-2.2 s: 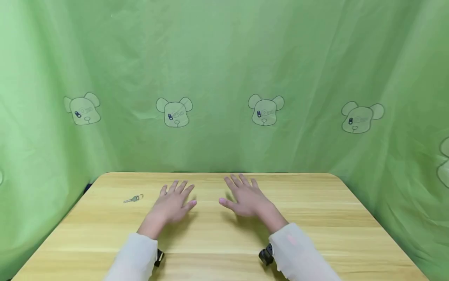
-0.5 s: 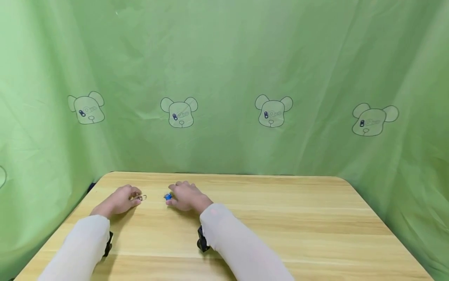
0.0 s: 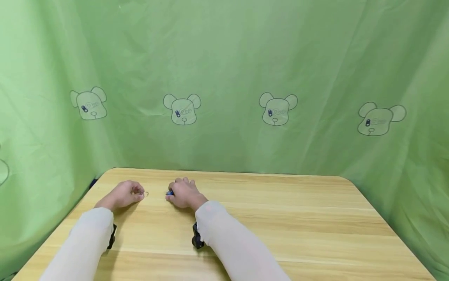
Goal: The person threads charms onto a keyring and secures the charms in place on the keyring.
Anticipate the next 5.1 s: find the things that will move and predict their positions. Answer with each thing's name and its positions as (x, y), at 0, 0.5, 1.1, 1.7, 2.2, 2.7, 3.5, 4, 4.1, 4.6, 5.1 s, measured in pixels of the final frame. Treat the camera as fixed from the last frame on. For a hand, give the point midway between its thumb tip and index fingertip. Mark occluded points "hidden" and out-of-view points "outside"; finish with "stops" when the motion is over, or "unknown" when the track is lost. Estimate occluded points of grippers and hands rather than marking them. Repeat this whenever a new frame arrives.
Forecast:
metal key on a keyring: (142, 194) (143, 193) (146, 195) (141, 198) (139, 201) (139, 198) (147, 192) (163, 193) (167, 192) (187, 192) (202, 196)
left hand: (156, 194) (157, 194) (159, 195) (158, 194) (157, 195) (155, 194) (164, 186) (180, 188) (184, 187) (204, 186) (217, 191)
right hand: (179, 193) (182, 194) (182, 195) (182, 194) (183, 193) (182, 191) (189, 182) (195, 181) (197, 181) (212, 182) (229, 188)

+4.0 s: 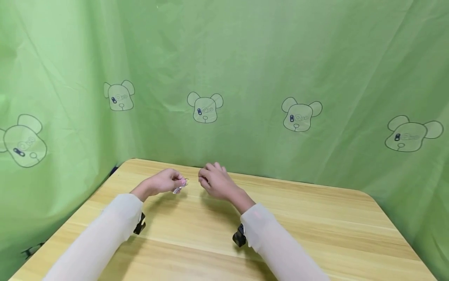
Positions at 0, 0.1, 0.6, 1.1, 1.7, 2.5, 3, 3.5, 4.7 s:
metal key on a keyring: (180, 187) (184, 187) (203, 188) (218, 193) (229, 197) (231, 197) (235, 198) stops
left hand: (196, 184) (200, 184) (220, 185) (232, 191) (244, 196) stops
right hand: (211, 179) (213, 179) (228, 182) (245, 189) (255, 193) stops

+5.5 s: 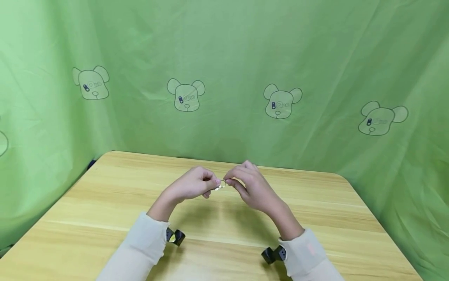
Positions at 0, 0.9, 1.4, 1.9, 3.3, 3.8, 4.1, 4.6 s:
metal key on a keyring: (220, 187) (220, 186) (220, 187) (220, 187) (228, 179) (226, 185) (226, 185) (230, 182)
small blue charm: hidden hidden hidden hidden (232, 187) (235, 190) (236, 189) (241, 188)
left hand: (228, 187) (228, 186) (227, 186) (229, 187) (241, 176) (240, 173) stops

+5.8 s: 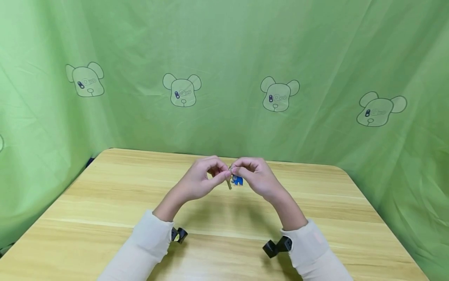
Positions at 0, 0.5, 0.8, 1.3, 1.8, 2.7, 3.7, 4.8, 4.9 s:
left hand: (240, 175) (237, 173) (236, 174) (235, 173) (239, 173) (239, 174) (238, 172) (236, 165) (235, 164)

